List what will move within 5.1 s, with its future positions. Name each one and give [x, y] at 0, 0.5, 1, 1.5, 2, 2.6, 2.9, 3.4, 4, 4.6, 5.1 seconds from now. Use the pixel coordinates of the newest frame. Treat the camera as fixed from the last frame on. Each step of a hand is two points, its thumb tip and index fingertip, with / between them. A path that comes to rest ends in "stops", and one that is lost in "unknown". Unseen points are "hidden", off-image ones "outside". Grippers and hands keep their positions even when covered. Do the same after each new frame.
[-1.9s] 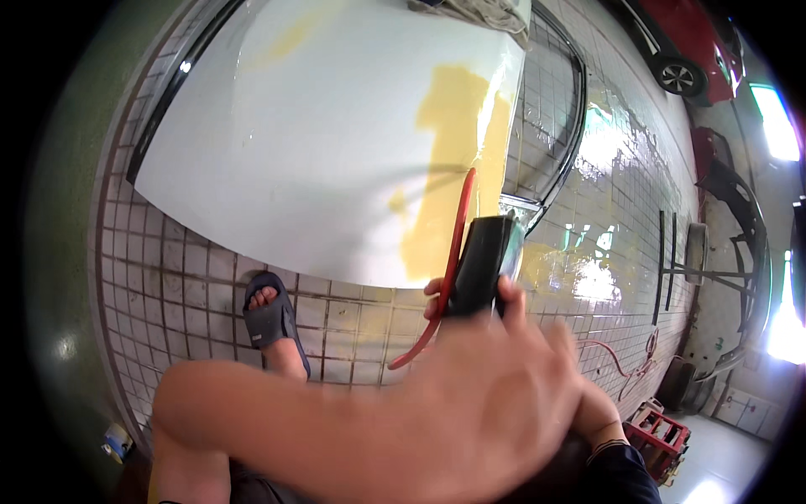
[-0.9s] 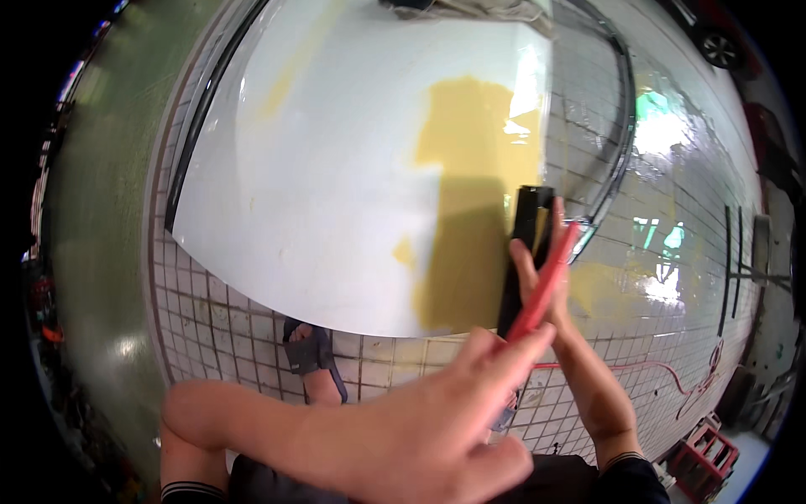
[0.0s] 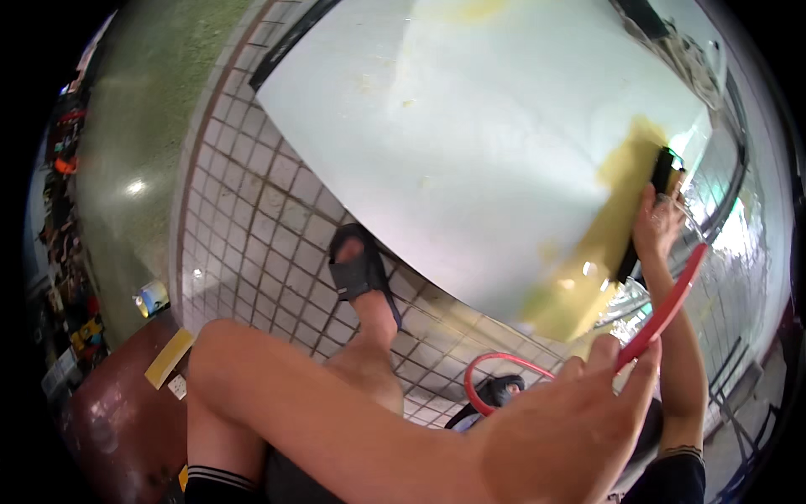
long black sanding block: [651, 214] [637, 223] [674, 197] [663, 192] [630, 221] [650, 201] [629, 186] [672, 174] [638, 184] [646, 204] [644, 194]
red water hose: [620, 362] [537, 215] [533, 175] [534, 168] [517, 166] [528, 176] [516, 178] [529, 177] [519, 172] [521, 183] [517, 178]
left hand: [596, 451]/[626, 353] [547, 200]/[601, 166] [549, 155]/[584, 99] [542, 152]/[576, 99] [532, 148]/[567, 94] [545, 154]/[581, 99] [536, 146]/[571, 96] [543, 142]/[580, 96] [538, 142]/[575, 102] [549, 143]/[579, 119] [568, 145]/[604, 111]
right hand: [649, 188]/[680, 176] [635, 186]/[664, 165] [667, 175]/[693, 165] [660, 166]/[688, 165] [637, 195]/[668, 187] [655, 167]/[685, 161] [637, 148]/[670, 140] [666, 141]/[692, 135] [643, 151]/[673, 140] [647, 168]/[673, 152] [644, 162]/[672, 148]

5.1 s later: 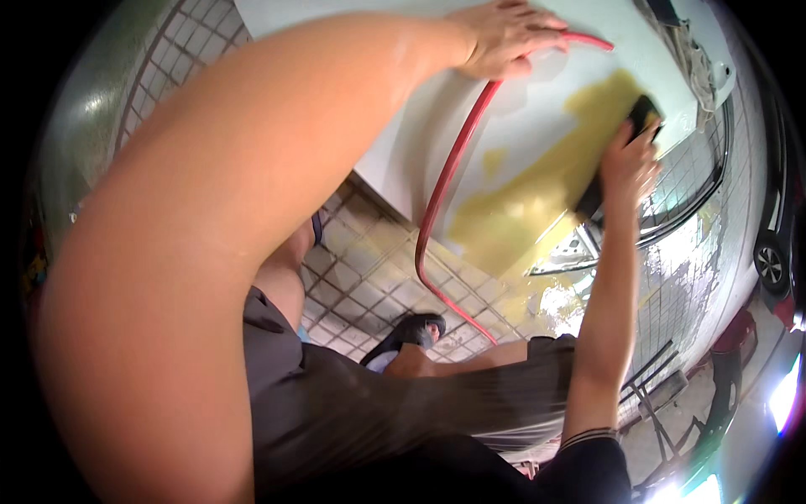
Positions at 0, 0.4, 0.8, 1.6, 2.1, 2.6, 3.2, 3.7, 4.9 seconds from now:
long black sanding block: [620, 159] [635, 151] [651, 153] [648, 149] [647, 150] [647, 153] [548, 219] [610, 169] [594, 156]
red water hose: [489, 94] [488, 88] [499, 82] [455, 197] [461, 203] [472, 94] [462, 82] [474, 84] [470, 85]
left hand: [552, 77]/[599, 56] [520, 58]/[566, 51] [530, 60]/[575, 64] [463, 224]/[503, 234] [478, 227]/[512, 240] [484, 90]/[549, 104] [483, 74]/[548, 73] [501, 67]/[563, 34] [504, 56]/[516, 51]
right hand: [628, 127]/[660, 126] [646, 117]/[673, 122] [656, 120]/[682, 122] [664, 136]/[695, 144] [669, 136]/[697, 145] [668, 134]/[690, 140] [539, 192]/[587, 171] [620, 140]/[650, 133] [576, 97]/[630, 111]

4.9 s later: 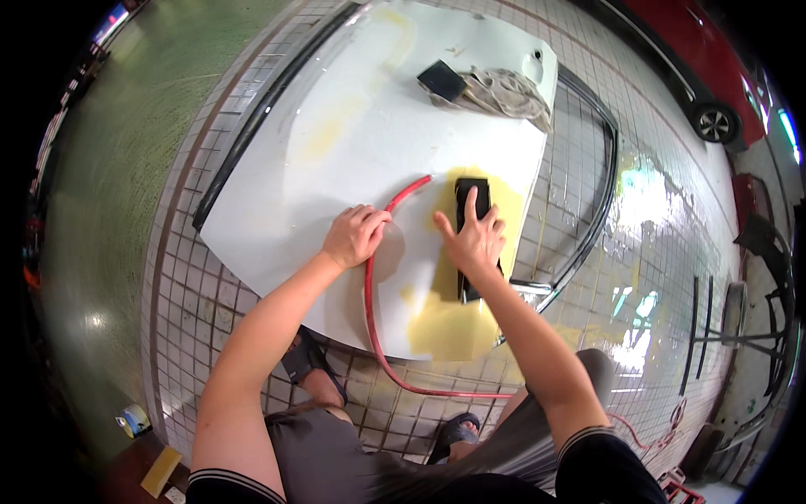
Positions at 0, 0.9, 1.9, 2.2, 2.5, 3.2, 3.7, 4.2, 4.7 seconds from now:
long black sanding block: [475, 238] [477, 231] [474, 233] [479, 235] [471, 233] [500, 249] [505, 260] [502, 269] [500, 247]
red water hose: [370, 258] [417, 261] [408, 261] [410, 257] [401, 254] [389, 257] [390, 254] stops
left hand: [377, 227]/[381, 218] [434, 460]/[438, 442] [456, 472]/[449, 463] [458, 442]/[452, 433] [402, 242]/[405, 214] [397, 230]/[403, 187] stops
right hand: [435, 214]/[477, 186] [430, 205]/[490, 184] [424, 205]/[486, 186] [424, 207]/[486, 188] [416, 206]/[479, 186] [479, 228]/[492, 197] [486, 248]/[495, 215] [484, 248]/[497, 216] [486, 227]/[499, 198]

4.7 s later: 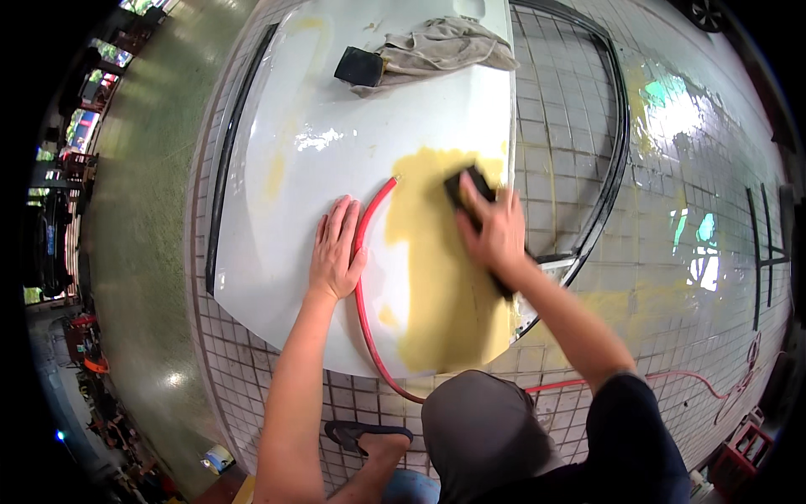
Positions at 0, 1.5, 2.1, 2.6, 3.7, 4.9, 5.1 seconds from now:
long black sanding block: [487, 229] [510, 156] [464, 205] [490, 211] [481, 226] [493, 155] [489, 241]
right hand: [465, 209]/[467, 172] [485, 136]/[494, 104] [441, 180]/[428, 147] [471, 182]/[470, 146] [461, 200]/[460, 162] [459, 137]/[456, 106] [463, 216]/[461, 181]

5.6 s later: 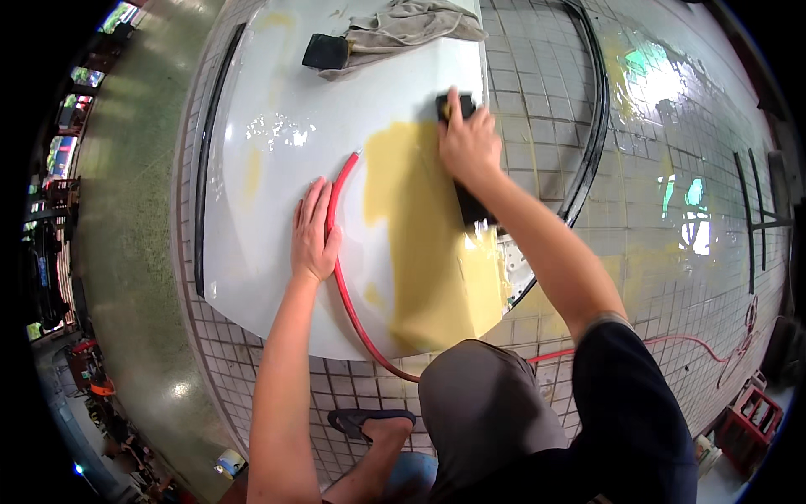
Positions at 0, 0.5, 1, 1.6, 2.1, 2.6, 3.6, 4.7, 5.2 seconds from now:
long black sanding block: [469, 159] [483, 135] [461, 186] [491, 136] [464, 160] [463, 171] [465, 185] [448, 147] [459, 201]
red water hose: [335, 256] [345, 251] [329, 260] [342, 251] [333, 257] [330, 261] [326, 254] [316, 251] [318, 253]
right hand: [441, 129]/[457, 94] [461, 99]/[483, 69] [435, 161]/[443, 120] [465, 100]/[482, 71] [448, 131]/[459, 95] [437, 144]/[449, 106] [441, 158]/[448, 116] [409, 138]/[403, 103] [430, 178]/[437, 138]

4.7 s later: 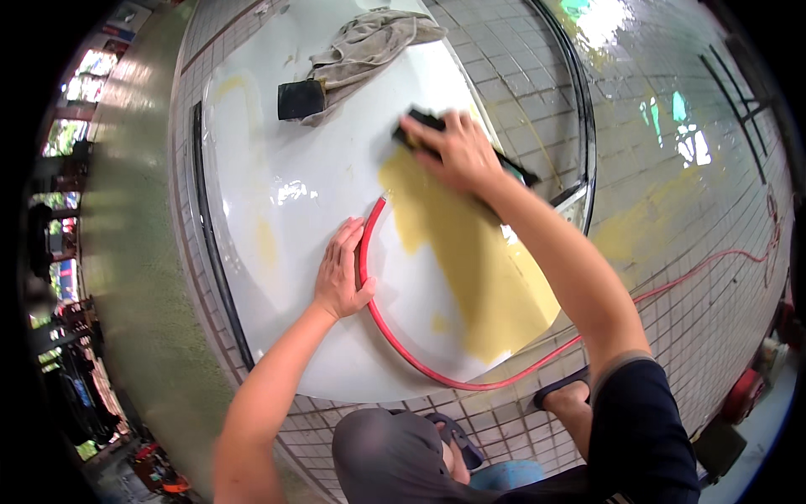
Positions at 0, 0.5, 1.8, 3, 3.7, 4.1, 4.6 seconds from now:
long black sanding block: [463, 154] [494, 203] [493, 165] [507, 214] [495, 155] [509, 142] [510, 150]
left hand: [371, 278]/[360, 228] [374, 280]/[364, 230] [372, 273]/[363, 225] [370, 278]/[365, 226] [381, 279]/[378, 227] [386, 275]/[383, 221] [385, 270]/[382, 217]
right hand: [422, 157]/[404, 124] [457, 189]/[450, 148] [453, 149]/[447, 116] [474, 188]/[477, 148] [465, 139]/[465, 103] [475, 111]/[482, 80] [483, 118]/[489, 89]

